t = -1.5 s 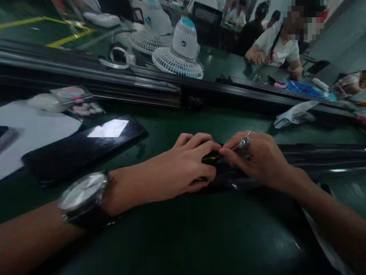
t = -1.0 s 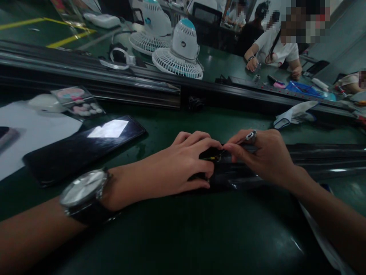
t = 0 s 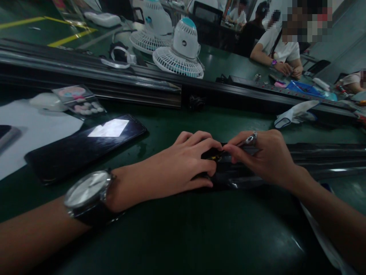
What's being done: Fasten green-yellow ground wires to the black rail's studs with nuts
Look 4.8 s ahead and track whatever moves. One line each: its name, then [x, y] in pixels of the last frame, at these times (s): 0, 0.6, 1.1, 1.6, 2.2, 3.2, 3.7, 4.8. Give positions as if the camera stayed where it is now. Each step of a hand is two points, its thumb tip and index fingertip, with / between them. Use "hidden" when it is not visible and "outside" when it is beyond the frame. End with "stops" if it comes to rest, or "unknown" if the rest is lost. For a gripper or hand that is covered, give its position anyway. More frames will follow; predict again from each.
silver open-end wrench: [240, 144] [236, 147] [244, 143] [238, 146] [245, 145] [238, 144] [252, 145] [242, 142]
left hand: [209, 183]/[210, 178] [209, 181]/[209, 179] [207, 185]/[210, 180] [211, 183]/[209, 179] [206, 185]/[211, 180] [210, 183]/[208, 177] [206, 181]/[212, 186] [208, 181]/[212, 177]
right hand: [225, 148]/[230, 156] [222, 150]/[229, 159] [229, 146]/[232, 154] [222, 150]/[228, 158] [230, 149]/[235, 156] [222, 146]/[229, 155] [239, 150]/[235, 154] [226, 144]/[231, 154]

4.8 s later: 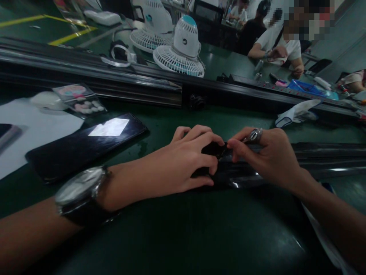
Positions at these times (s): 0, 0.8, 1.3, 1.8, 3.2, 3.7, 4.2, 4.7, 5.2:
silver open-end wrench: [244, 141] [251, 143] [241, 142] [238, 142] [238, 141] [247, 145] [239, 142] [252, 143] [238, 144]
right hand: [228, 144]/[232, 153] [235, 146]/[237, 153] [224, 142]/[230, 152] [223, 141]/[229, 150] [224, 141]/[230, 152] [235, 151]/[235, 157] [224, 147]/[231, 156] [239, 148]/[238, 152] [227, 145]/[233, 154]

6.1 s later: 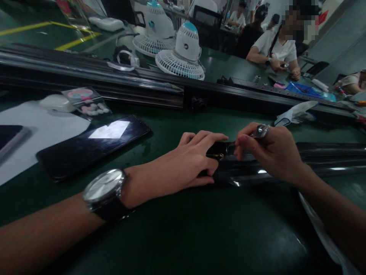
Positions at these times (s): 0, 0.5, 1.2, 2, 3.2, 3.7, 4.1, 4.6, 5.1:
silver open-end wrench: [249, 137] [241, 144] [249, 137] [245, 133] [244, 137] [237, 138] [238, 151] [241, 140] [242, 150]
right hand: [237, 139]/[238, 149] [227, 146]/[231, 155] [238, 137]/[242, 147] [232, 138]/[234, 146] [231, 140]/[232, 146] [225, 141]/[230, 149] [231, 154]/[227, 154] [229, 140]/[232, 146] [234, 155]/[228, 154]

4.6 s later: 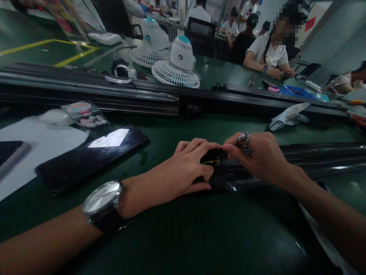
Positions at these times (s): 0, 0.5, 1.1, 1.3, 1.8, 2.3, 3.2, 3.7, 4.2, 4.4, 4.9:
silver open-end wrench: [236, 145] [237, 155] [233, 145] [232, 147] [240, 145] [233, 146] [235, 143] [237, 156] [237, 144] [237, 148] [238, 152]
right hand: [224, 146]/[228, 152] [229, 161]/[224, 160] [223, 146]/[227, 154] [222, 149]/[225, 155] [229, 148]/[229, 153] [223, 147]/[228, 155] [225, 144]/[230, 155] [228, 157]/[227, 160] [225, 145]/[232, 154] [225, 149]/[232, 156] [228, 154]/[229, 157]

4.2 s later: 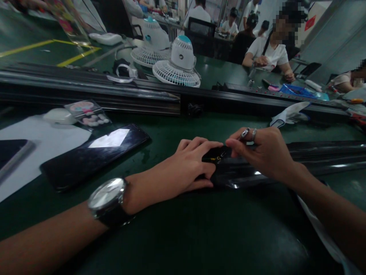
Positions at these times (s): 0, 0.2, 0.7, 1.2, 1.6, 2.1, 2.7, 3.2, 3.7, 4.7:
silver open-end wrench: [238, 141] [238, 146] [239, 149] [234, 145] [229, 149] [241, 155] [254, 136] [271, 117] [277, 122] [260, 140]
left hand: [213, 184]/[211, 180] [213, 184]/[210, 181] [212, 184]/[210, 181] [213, 184]/[209, 180] [213, 183]/[207, 180] [214, 184]/[212, 179] [206, 182]/[211, 182] [229, 146]/[236, 150] [230, 153]/[233, 155] [217, 161]/[219, 161]
right hand: [226, 142]/[233, 152] [226, 146]/[233, 154] [229, 151]/[230, 154] [224, 146]/[228, 151] [220, 150]/[225, 154] [232, 155]/[231, 160] [250, 131]/[248, 143] [278, 104]/[267, 120] [279, 108]/[269, 124] [259, 130]/[253, 144]

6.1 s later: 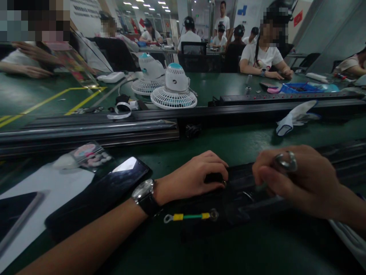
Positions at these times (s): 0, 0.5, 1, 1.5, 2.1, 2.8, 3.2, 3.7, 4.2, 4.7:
silver open-end wrench: [264, 181] [251, 204] [240, 218] [235, 229] [249, 224] [238, 231] [243, 232] [246, 246] [239, 232] [252, 236]
left hand: [225, 188]/[230, 185] [226, 189]/[229, 186] [228, 190]/[230, 188] [229, 191]/[231, 188] [228, 192]/[238, 187] [227, 188]/[241, 182] [232, 193]/[234, 184] [227, 190]/[239, 188] [230, 190]/[228, 186] [227, 189]/[233, 186]
right hand: [257, 174]/[262, 189] [243, 220]/[242, 219] [223, 227]/[233, 218] [218, 234]/[230, 229] [234, 224]/[230, 229] [222, 226]/[231, 233] [221, 232]/[233, 233] [229, 234]/[227, 244] [216, 237]/[233, 228] [234, 229]/[231, 238]

